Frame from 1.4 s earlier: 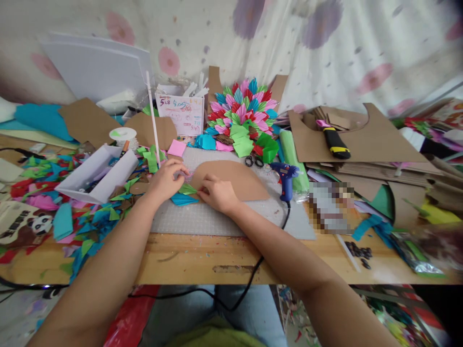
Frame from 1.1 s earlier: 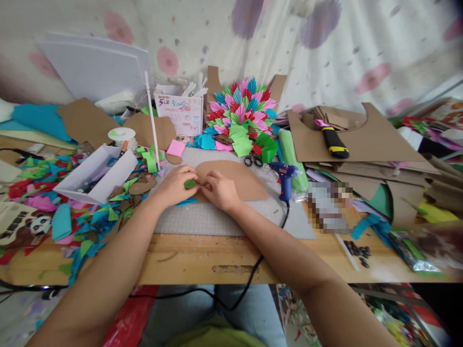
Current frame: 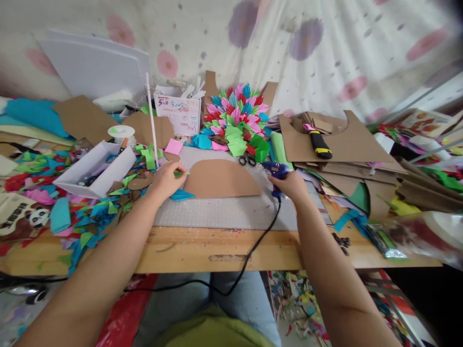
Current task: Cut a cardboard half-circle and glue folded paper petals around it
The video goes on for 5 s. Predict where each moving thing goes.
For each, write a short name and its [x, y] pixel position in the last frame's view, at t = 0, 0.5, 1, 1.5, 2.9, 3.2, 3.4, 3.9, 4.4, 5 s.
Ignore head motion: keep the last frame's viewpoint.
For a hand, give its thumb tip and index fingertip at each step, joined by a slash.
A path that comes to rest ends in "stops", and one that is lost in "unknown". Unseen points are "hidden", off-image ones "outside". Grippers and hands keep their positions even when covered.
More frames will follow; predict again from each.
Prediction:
blue hot glue gun: [279, 172] [275, 154] [214, 173] [213, 174] [281, 166] [276, 169] [272, 172] stops
left hand: [184, 174]/[184, 174] [182, 172]/[182, 173] [182, 172]/[182, 172] [182, 172]/[183, 172] [182, 173]/[183, 173] [182, 173]/[183, 173] [183, 173]/[184, 173] [187, 175]/[190, 175] [184, 167]/[182, 163] [187, 170]/[182, 164]
right hand: [269, 178]/[278, 185] [267, 164]/[268, 165] [210, 180]/[217, 181] [209, 182]/[217, 182] [272, 168]/[275, 177] unknown

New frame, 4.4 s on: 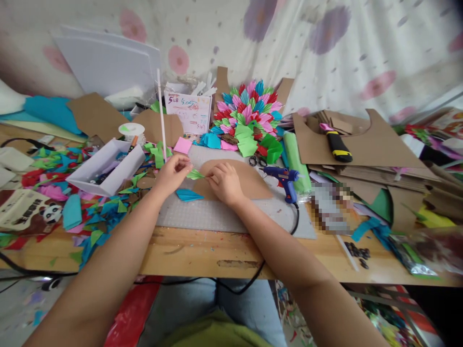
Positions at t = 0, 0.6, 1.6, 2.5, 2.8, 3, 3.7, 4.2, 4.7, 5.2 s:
green folded paper petal: [195, 174] [194, 178] [191, 186] [193, 185] [194, 185] [194, 185] [192, 184] [194, 185] stops
left hand: [193, 167]/[191, 162] [196, 170]/[191, 164] [186, 168]/[184, 164] [190, 176]/[189, 174] [193, 184]/[193, 182] [192, 186]/[194, 181] [180, 170]/[185, 169] [191, 178]/[192, 177] [192, 181]/[193, 179] [191, 182]/[193, 179]
right hand: [207, 177]/[206, 178] [206, 179]/[204, 179] [206, 188]/[205, 190] stops

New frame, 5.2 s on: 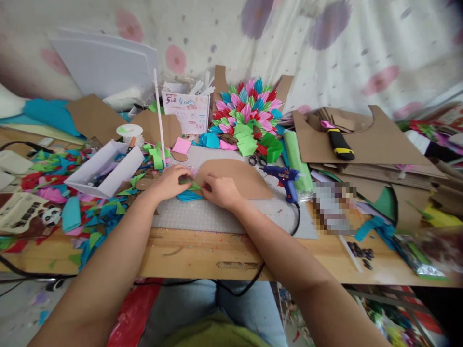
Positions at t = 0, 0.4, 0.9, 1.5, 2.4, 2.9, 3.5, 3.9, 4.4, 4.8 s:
left hand: [190, 182]/[192, 179] [184, 174]/[185, 173] [183, 172]/[184, 170] [184, 182]/[185, 177] [186, 182]/[187, 176] [170, 158]/[168, 153] [188, 177]/[187, 176] [190, 179]/[189, 179] [189, 178]/[188, 179] [188, 173]/[188, 174]
right hand: [204, 188]/[204, 189] [202, 190]/[203, 189] [204, 188]/[205, 190] [203, 189]/[204, 190] [204, 188]/[205, 190] [215, 178]/[211, 177] [224, 173]/[222, 171] [222, 174]/[220, 173] stops

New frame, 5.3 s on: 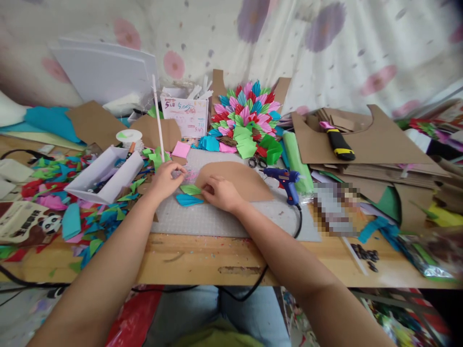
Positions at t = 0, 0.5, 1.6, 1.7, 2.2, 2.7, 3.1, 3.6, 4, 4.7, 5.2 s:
pink paper petal: hidden hidden hidden hidden hidden hidden hidden hidden [225, 148] [217, 174] [219, 173]
small stack of pink paper cutouts: hidden hidden hidden hidden hidden hidden hidden hidden [224, 147] [216, 172] [218, 170]
left hand: [183, 174]/[185, 174] [183, 175]/[186, 175] [184, 174]/[186, 174] [183, 173]/[185, 174] [182, 173]/[185, 174] [178, 172]/[182, 170] [168, 167]/[171, 162] [168, 167]/[172, 161] [169, 167]/[173, 163] [204, 176]/[207, 172] [208, 169]/[210, 163]
right hand: [205, 192]/[204, 191] [206, 192]/[206, 193] [204, 192]/[205, 193] [204, 192]/[205, 194] [204, 192]/[205, 193] [203, 192]/[205, 187] [229, 160]/[228, 158] [225, 159]/[221, 152] [227, 154]/[223, 154] [230, 178]/[224, 177] [226, 178]/[225, 180]

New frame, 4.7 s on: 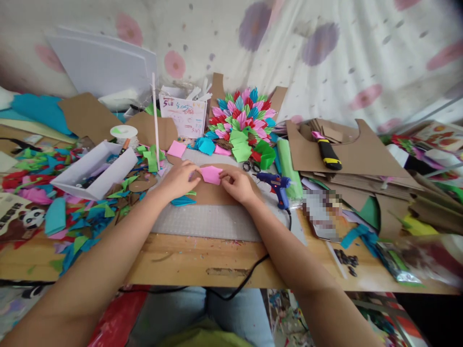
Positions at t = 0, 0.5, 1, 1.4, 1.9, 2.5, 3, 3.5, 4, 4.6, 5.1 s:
small stack of pink paper cutouts: [210, 173] [211, 172] [215, 175] [197, 166] [189, 166] [178, 167] stops
left hand: [197, 177]/[201, 173] [202, 170]/[204, 164] [208, 176]/[207, 171] [190, 165]/[191, 165] [192, 166]/[195, 160] [211, 184]/[212, 184] [211, 184]/[212, 185] stops

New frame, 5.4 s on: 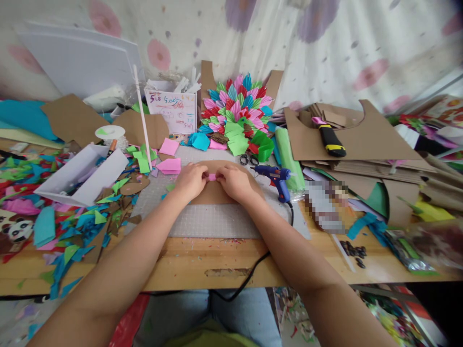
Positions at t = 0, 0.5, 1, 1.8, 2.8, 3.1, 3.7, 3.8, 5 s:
left hand: [206, 177]/[207, 178] [206, 177]/[208, 178] [206, 176]/[208, 178] [208, 175]/[210, 176] [209, 175]/[211, 178] [211, 175]/[211, 176] [209, 174]/[206, 177] [208, 174]/[208, 176] [208, 180]/[201, 163]

